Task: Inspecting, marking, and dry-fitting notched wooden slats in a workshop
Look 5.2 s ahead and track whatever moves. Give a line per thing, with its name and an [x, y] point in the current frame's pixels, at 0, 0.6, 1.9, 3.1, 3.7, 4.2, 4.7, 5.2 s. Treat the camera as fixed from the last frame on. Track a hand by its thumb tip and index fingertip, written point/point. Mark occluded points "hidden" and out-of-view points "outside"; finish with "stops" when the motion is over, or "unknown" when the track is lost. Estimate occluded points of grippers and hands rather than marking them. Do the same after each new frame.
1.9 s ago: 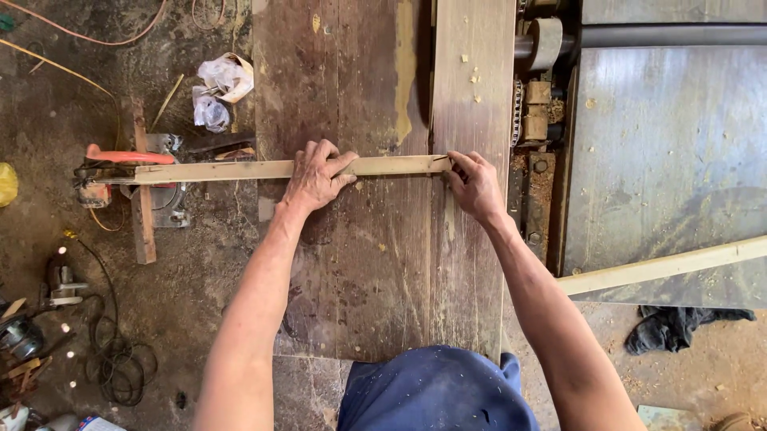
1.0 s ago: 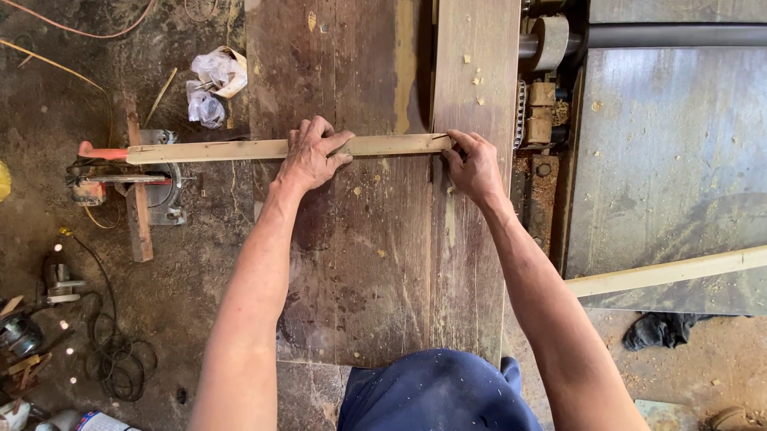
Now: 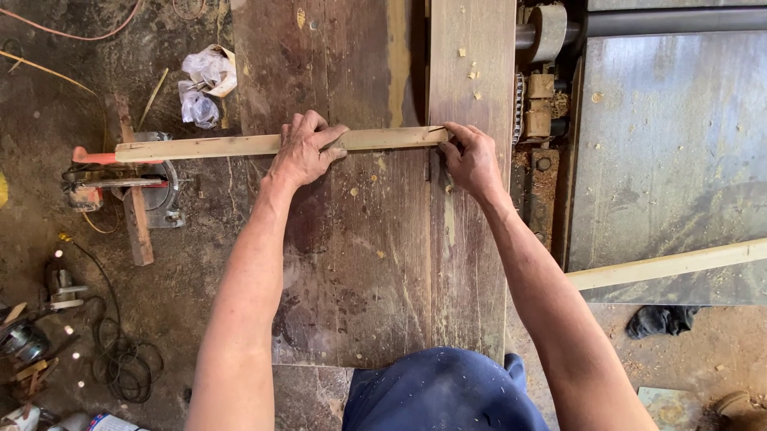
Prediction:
notched wooden slat: [282, 145] [283, 143] [315, 242] [350, 317] [343, 310] [357, 323] [294, 287] [246, 215]
left hand: [345, 153]/[345, 132] [345, 151]/[344, 131] [361, 252]/[368, 238] [378, 320]/[395, 313] [370, 311]/[375, 302] [377, 327]/[380, 307] [240, 296]/[232, 276] [194, 227]/[187, 207]
right hand: [443, 143]/[444, 123] [444, 140]/[444, 120] [464, 264]/[462, 247] [510, 351]/[506, 342] [474, 326]/[485, 306] [476, 332]/[473, 318] [422, 289]/[421, 287] [323, 207]/[313, 218]

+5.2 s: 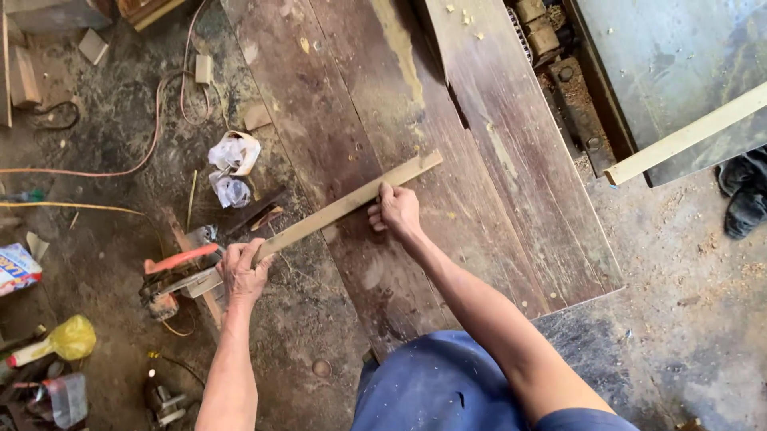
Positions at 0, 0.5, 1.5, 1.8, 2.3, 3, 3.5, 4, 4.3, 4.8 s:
notched wooden slat: [315, 223] [309, 159] [313, 145] stops
left hand: [273, 256]/[262, 240] [267, 192]/[254, 177] [272, 179]/[257, 163] stops
right hand: [381, 183]/[375, 199] [382, 121]/[374, 138] [386, 109]/[378, 125] [385, 107]/[378, 123] [386, 107]/[377, 123] [389, 109]/[380, 126] [389, 108]/[381, 125] [388, 107]/[379, 123] stops

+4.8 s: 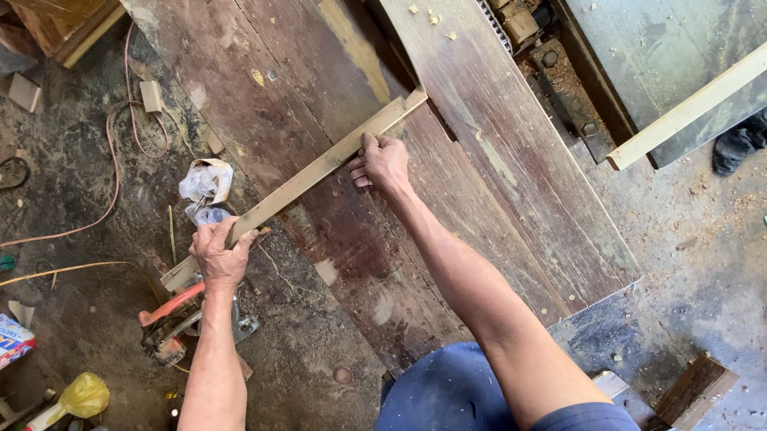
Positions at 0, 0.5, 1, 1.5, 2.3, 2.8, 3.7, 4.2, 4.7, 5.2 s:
notched wooden slat: [296, 186] [294, 185] [291, 216] [383, 347] [581, 285] [674, 377] [650, 396] [532, 390] [487, 379] [500, 422]
left hand: [256, 233]/[237, 220] [255, 230]/[235, 218] [261, 259]/[242, 248] [333, 382]/[314, 381] [491, 399]/[459, 373] outside/[481, 425] outside/[434, 426] [410, 422]/[415, 398] [374, 419]/[381, 393] outside
right hand: [365, 134]/[359, 152] [363, 132]/[358, 149] [354, 161]/[357, 171] [452, 336]/[441, 316] [683, 194]/[664, 193] outside outside [659, 368]/[654, 368] [629, 344]/[610, 341] [623, 374]/[605, 368]

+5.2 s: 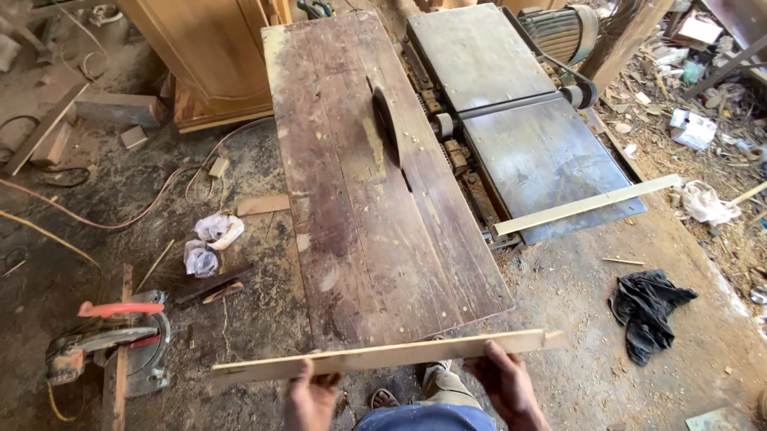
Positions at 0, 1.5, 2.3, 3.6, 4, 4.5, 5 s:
notched wooden slat: [389, 356] [431, 297] [447, 253] [442, 240] [441, 237] [442, 234] [442, 228]
left hand: [307, 358]/[320, 350] [466, 399]/[444, 383] [495, 346]/[471, 331] [490, 331]/[468, 316] [491, 327]/[467, 311] [489, 319]/[465, 303] [491, 309]/[466, 292]
right hand: [488, 344]/[478, 346] [415, 245]/[418, 251] [426, 215]/[435, 226] [423, 208]/[427, 220] [422, 204]/[425, 215] [429, 213]/[438, 228] [427, 207]/[436, 219]

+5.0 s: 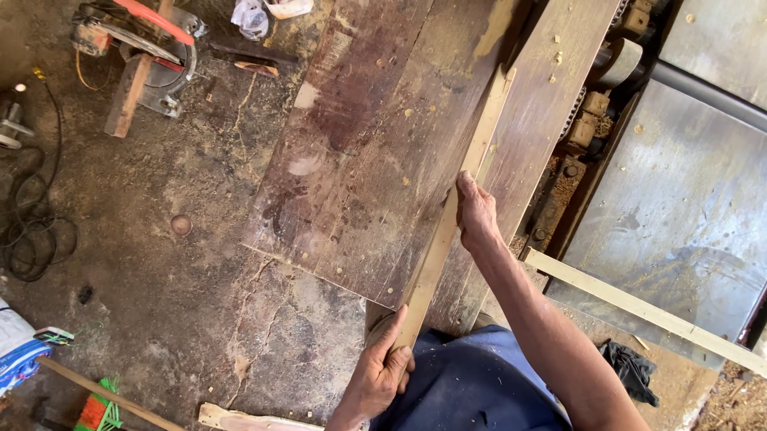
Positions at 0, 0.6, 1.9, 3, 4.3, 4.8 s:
notched wooden slat: [451, 218] [466, 246] [404, 267] [663, 281] [634, 148] [635, 145]
left hand: [409, 350]/[405, 309] [439, 372]/[435, 296] [324, 423]/[318, 357] [618, 343]/[602, 306] [562, 120]/[564, 135] [561, 118]/[563, 133]
right hand: [464, 173]/[460, 195] [482, 150]/[474, 156] [422, 236]/[415, 256] [625, 298]/[650, 267] [615, 157]/[617, 139] [616, 154]/[619, 138]

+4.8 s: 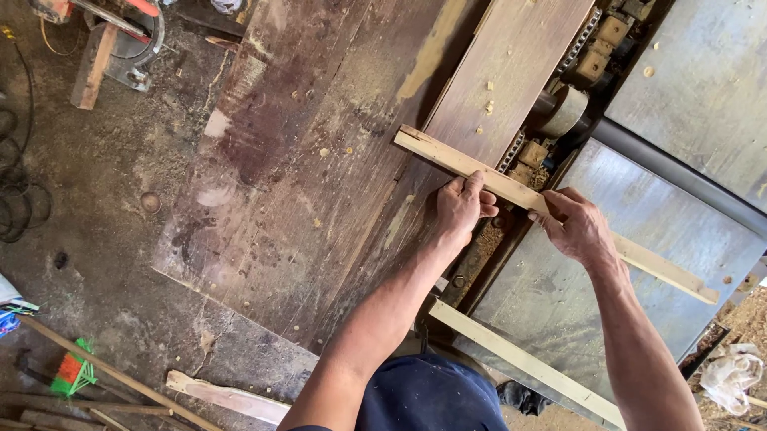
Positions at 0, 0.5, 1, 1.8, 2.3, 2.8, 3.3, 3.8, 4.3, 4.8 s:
notched wooden slat: [548, 210] [549, 204] [549, 203] [548, 203] [549, 202] [543, 255] [124, 238] [205, 227] [231, 365] [305, 428]
left hand: [477, 171]/[481, 184] [476, 167]/[482, 181] [478, 164]/[483, 178] [478, 163]/[483, 178] [478, 162]/[482, 177] [469, 222]/[468, 228] [167, 247]/[185, 231] [260, 205]/[283, 186] [240, 369]/[258, 344] [277, 423]/[297, 425]
right hand: [531, 213]/[540, 195] [532, 210]/[541, 192] [531, 209]/[540, 191] [530, 209]/[539, 191] [529, 208]/[540, 191] [512, 255]/[515, 240] [448, 379]/[447, 337] [453, 397]/[454, 369] [403, 348]/[409, 323] outside/[380, 404]

